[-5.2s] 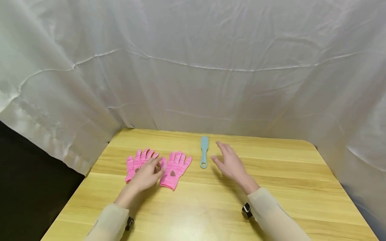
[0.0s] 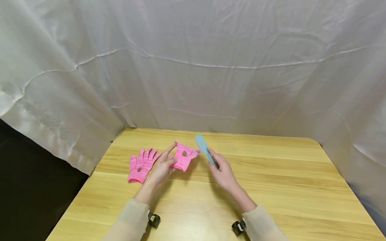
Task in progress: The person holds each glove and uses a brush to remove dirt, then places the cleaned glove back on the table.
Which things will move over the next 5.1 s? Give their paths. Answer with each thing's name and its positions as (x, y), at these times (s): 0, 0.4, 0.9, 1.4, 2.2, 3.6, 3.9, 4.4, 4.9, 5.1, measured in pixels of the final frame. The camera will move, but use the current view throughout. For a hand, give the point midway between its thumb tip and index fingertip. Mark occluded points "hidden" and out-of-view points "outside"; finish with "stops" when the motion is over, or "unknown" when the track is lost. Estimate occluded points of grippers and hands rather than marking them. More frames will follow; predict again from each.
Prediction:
pink knit glove: (184, 155) (189, 156) (194, 153) (196, 154) (196, 154) (199, 154) stops
light blue brush: (206, 151) (210, 150) (212, 150) (216, 149) (210, 153) (208, 157) (208, 156) (210, 153) (208, 156) (208, 156)
left hand: (177, 151) (184, 150) (191, 149) (192, 150) (194, 148) stops
right hand: (210, 155) (214, 156) (217, 157) (220, 155) (215, 158) (211, 161) stops

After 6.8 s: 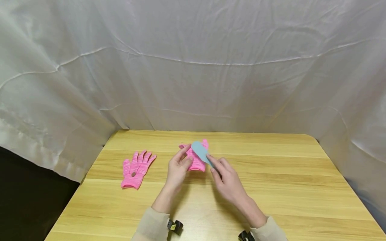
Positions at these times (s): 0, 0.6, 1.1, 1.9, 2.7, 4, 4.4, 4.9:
light blue brush: (206, 157) (207, 157) (208, 157) (212, 154) (207, 158) (213, 152) (207, 157) (206, 157)
right hand: (210, 162) (211, 161) (213, 161) (216, 159) (212, 162) (218, 158) (212, 162) (212, 162)

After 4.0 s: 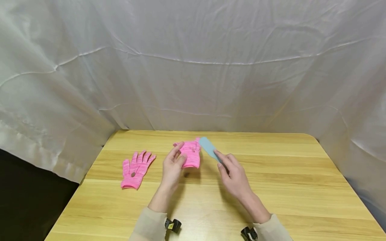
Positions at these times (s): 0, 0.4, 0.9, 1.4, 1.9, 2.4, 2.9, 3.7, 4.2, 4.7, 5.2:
pink knit glove: (191, 154) (197, 158) (195, 157) (194, 157) (193, 156) (192, 155) (192, 155) (197, 157) (203, 160) (206, 163) (208, 164)
light blue brush: (212, 152) (206, 157) (206, 157) (206, 157) (207, 157) (208, 156) (208, 156) (220, 150) stops
left hand: (186, 149) (193, 151) (191, 150) (190, 150) (189, 149) (188, 149) (187, 149) (193, 151) (198, 154) (203, 156) (204, 157)

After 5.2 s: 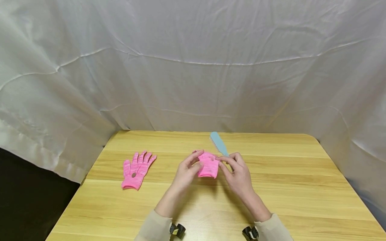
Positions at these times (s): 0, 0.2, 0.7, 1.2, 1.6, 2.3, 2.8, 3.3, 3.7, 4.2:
left hand: (204, 157) (203, 158) (202, 160) (201, 159) (202, 159) (202, 157) (202, 156) (205, 161) (203, 160) (197, 154)

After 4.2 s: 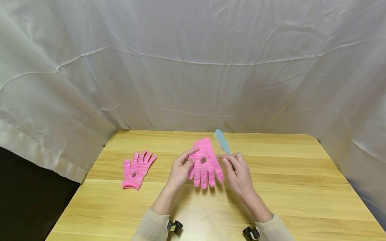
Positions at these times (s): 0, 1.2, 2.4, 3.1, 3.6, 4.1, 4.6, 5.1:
pink knit glove: (204, 163) (198, 158) (196, 157) (197, 158) (198, 159) (197, 158) stops
light blue brush: (226, 147) (205, 158) (209, 156) (209, 155) (205, 159) stops
left hand: (197, 154) (191, 150) (190, 150) (191, 151) (191, 151) (191, 151) (189, 150) (187, 150)
right hand: (223, 159) (209, 165) (212, 163) (212, 162) (208, 166) stops

